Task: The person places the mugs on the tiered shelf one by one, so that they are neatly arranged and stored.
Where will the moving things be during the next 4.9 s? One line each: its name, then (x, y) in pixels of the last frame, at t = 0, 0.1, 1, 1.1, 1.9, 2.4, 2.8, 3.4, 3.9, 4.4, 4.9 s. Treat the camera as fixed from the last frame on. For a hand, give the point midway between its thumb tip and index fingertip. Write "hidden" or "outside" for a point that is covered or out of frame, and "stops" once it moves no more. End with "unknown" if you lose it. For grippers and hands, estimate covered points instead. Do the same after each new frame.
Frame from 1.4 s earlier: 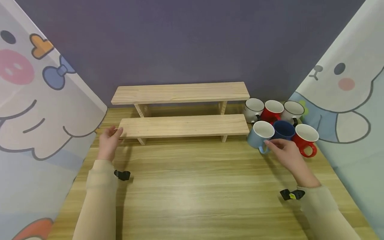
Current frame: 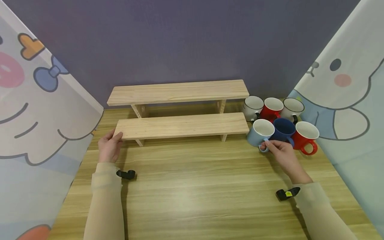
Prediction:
light blue mug: (261, 133) (261, 133) (268, 128) (267, 124) (222, 105) (180, 99) (153, 94) (131, 80) (131, 81) stops
right hand: (267, 144) (267, 145) (275, 141) (274, 139) (228, 120) (180, 112) (147, 104) (120, 90) (118, 87) (118, 90) (130, 89)

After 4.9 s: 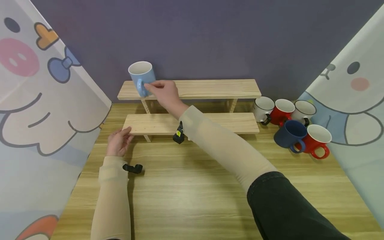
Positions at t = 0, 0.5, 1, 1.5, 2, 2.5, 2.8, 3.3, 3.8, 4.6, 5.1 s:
dark blue mug: (290, 134) (290, 134) (290, 134) (290, 134) (290, 134) (290, 134) (290, 134) (290, 134) (290, 134) (301, 136) (301, 137)
right hand: (142, 83) (166, 81) (207, 90) (248, 103) (276, 112) (299, 121) (311, 129) (309, 142) (304, 145) (299, 145) (298, 145)

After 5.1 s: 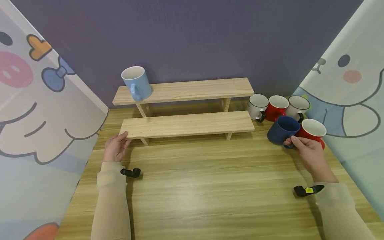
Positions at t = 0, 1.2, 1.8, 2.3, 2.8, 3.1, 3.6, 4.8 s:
dark blue mug: (283, 130) (268, 121) (240, 117) (212, 113) (194, 105) (187, 98) (182, 86) (179, 78)
right hand: (293, 140) (280, 131) (252, 128) (222, 123) (201, 113) (192, 105) (184, 90) (173, 81)

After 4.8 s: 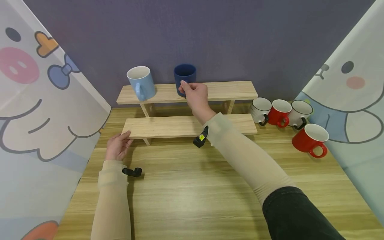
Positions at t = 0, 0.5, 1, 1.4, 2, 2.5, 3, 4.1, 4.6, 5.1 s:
right hand: (179, 82) (179, 83) (188, 85) (203, 87) (227, 97) (250, 104) (278, 115) (324, 128) (337, 140) (324, 151)

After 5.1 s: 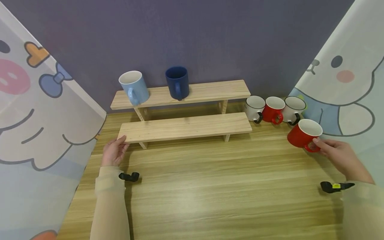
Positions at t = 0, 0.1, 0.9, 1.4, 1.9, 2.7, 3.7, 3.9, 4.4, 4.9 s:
large red mug: (305, 133) (305, 133) (304, 134) (309, 130) (295, 118) (256, 97) (225, 79) (221, 78) stops
right hand: (318, 146) (317, 147) (318, 146) (324, 140) (310, 129) (267, 106) (226, 80) (222, 80) stops

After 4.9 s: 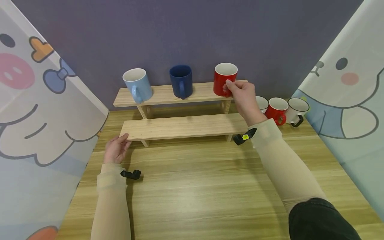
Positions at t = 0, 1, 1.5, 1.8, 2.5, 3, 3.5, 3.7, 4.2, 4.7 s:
white mug with black rim: (262, 105) (262, 105) (262, 105) (262, 105) (262, 105) (262, 110) (261, 109) (261, 109) (264, 106) (273, 103)
right hand: (226, 80) (256, 86) (270, 100) (270, 109) (265, 114) (263, 114) (263, 114) (264, 114) (266, 111) (269, 107)

